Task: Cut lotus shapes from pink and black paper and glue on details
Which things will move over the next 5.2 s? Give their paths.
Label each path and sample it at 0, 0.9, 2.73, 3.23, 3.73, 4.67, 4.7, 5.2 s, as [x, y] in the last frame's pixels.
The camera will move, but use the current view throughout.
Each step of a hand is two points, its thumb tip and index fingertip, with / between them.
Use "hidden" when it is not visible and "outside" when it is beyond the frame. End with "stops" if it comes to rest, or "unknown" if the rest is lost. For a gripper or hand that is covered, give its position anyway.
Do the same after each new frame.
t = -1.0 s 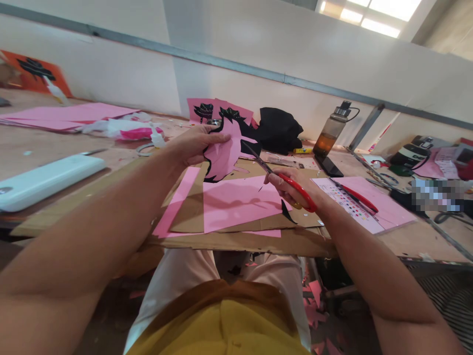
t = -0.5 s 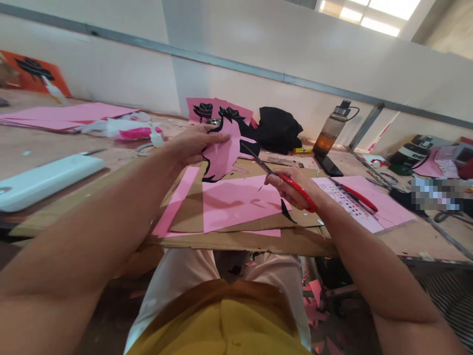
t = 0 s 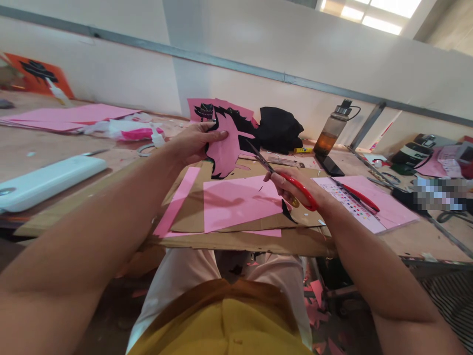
pink and black lotus cutout: [226, 143] [231, 145] [242, 151] [236, 175] [234, 190] [238, 192] [238, 192] [242, 189]
small white glue bottle: [158, 139] [158, 139] [158, 139] [158, 139] [158, 141] [261, 155] [264, 157] [267, 168]
left hand: [232, 135]/[225, 132] [236, 134]/[225, 133] [238, 140]/[236, 137] [223, 173]/[230, 168] [165, 146]/[151, 133] unknown
right hand: [264, 176]/[270, 187] [279, 176]/[279, 169] [248, 170]/[255, 156] [255, 179]/[250, 181] [263, 197]/[248, 194] [251, 172]/[254, 145] [252, 171]/[253, 147] [254, 173]/[261, 174]

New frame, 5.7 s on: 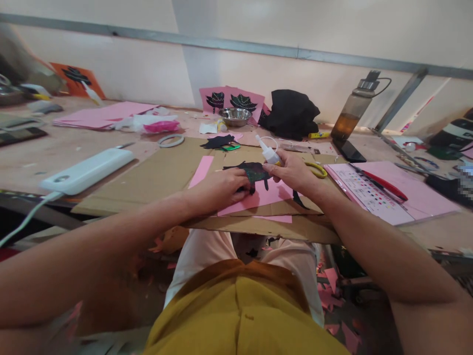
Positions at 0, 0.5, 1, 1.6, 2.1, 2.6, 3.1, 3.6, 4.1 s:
pink and black lotus cutout: [253, 175] [254, 174] [253, 173] [249, 178] [247, 184] [247, 184] [247, 184] [248, 179] [248, 175]
small white glue bottle: [271, 156] [274, 166] [279, 181] [272, 177] [269, 182] [268, 168] [276, 157] [275, 154] [271, 165]
left hand: [245, 192]/[248, 197] [247, 186]/[246, 191] [250, 182]/[247, 188] [252, 175]/[252, 173] [250, 168]/[245, 175] [261, 141]/[250, 162] [273, 155]/[269, 166] [283, 160]/[270, 171] [249, 196]/[250, 195]
right hand: [261, 168]/[266, 167] [269, 173]/[269, 170] [271, 187]/[269, 180] [269, 178]/[272, 185] [266, 179]/[267, 186] [264, 181]/[267, 175] [269, 166]/[272, 155] [273, 163]/[264, 161] [266, 167]/[273, 165]

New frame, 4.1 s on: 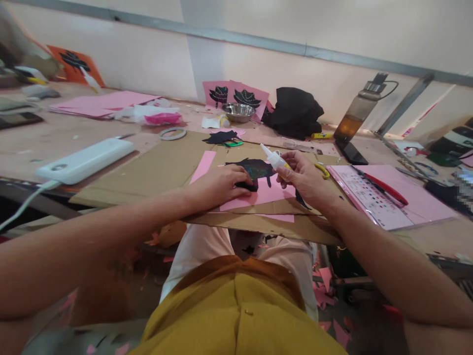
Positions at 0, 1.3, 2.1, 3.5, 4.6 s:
pink and black lotus cutout: [252, 173] [254, 170] [262, 170] [262, 173] [266, 173]
small white glue bottle: [279, 163] [284, 176] [292, 170] [300, 185] [301, 186]
left hand: [251, 193]/[252, 193] [254, 189]/[255, 187] [258, 177]/[257, 183] [269, 184]/[273, 185] [269, 188]/[269, 190]
right hand: [271, 165]/[277, 163] [277, 183]/[277, 174] [283, 176]/[286, 167] [292, 192]/[293, 182] [294, 191]/[294, 180]

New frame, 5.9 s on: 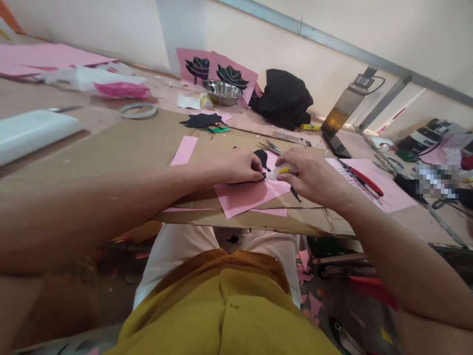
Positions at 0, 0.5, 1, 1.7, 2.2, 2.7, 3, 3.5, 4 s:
small white glue bottle: [280, 173] [278, 169] [273, 165] [271, 164] [271, 164] [273, 165] [285, 165] [292, 168] [280, 170]
right hand: [279, 174]/[273, 171] [278, 172]/[273, 172] [275, 169]/[268, 169] [271, 167]/[267, 168] [274, 167]/[267, 168] [275, 166]/[268, 169] [282, 168]/[277, 167] [288, 172]/[283, 170] [279, 173]/[272, 170]

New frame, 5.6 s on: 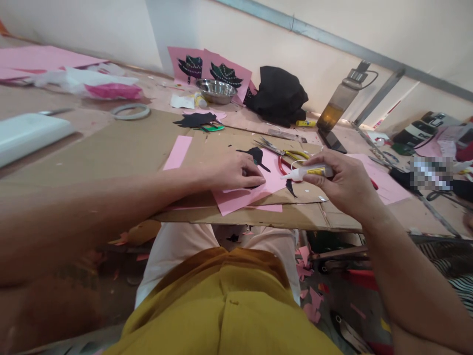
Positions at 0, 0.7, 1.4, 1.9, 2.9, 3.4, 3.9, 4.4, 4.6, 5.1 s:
pink and black lotus cutout: [251, 164] [247, 168] [246, 168] [241, 171] stops
small white glue bottle: [309, 173] [308, 172] [287, 152] [271, 137] [256, 137] [248, 133] [258, 137] [258, 141] [258, 142] [258, 147]
left hand: [263, 183]/[262, 187] [259, 193]/[262, 184] [257, 195]/[261, 181] [278, 153]/[277, 158] [266, 155]/[263, 150] [257, 131]/[257, 140] [263, 152]/[264, 146] [263, 153]/[265, 148] [261, 154]/[264, 149] [258, 157]/[261, 153]

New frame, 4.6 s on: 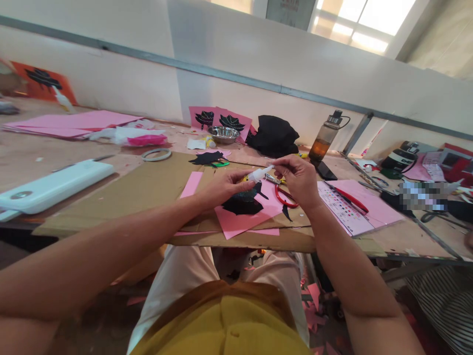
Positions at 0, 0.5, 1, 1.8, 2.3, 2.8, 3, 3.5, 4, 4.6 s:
pink and black lotus cutout: [243, 200] [243, 200] [243, 200] [243, 200] [243, 200] [249, 198] [250, 197] [238, 197] [241, 190] [261, 165]
small white glue bottle: [256, 176] [255, 180] [218, 147] [176, 147] [180, 151] stops
left hand: [259, 184]/[262, 180] [256, 187]/[259, 183] [225, 156]/[219, 155] [188, 159]/[176, 158] [189, 161]/[188, 161] [250, 213]/[256, 200] [249, 206]/[254, 195] [241, 181]/[244, 183] [242, 181]/[246, 182] [256, 165]/[250, 166]
right hand: [275, 166]/[270, 168] [273, 171]/[266, 175] [265, 171]/[264, 162] [270, 177]/[266, 176] unknown

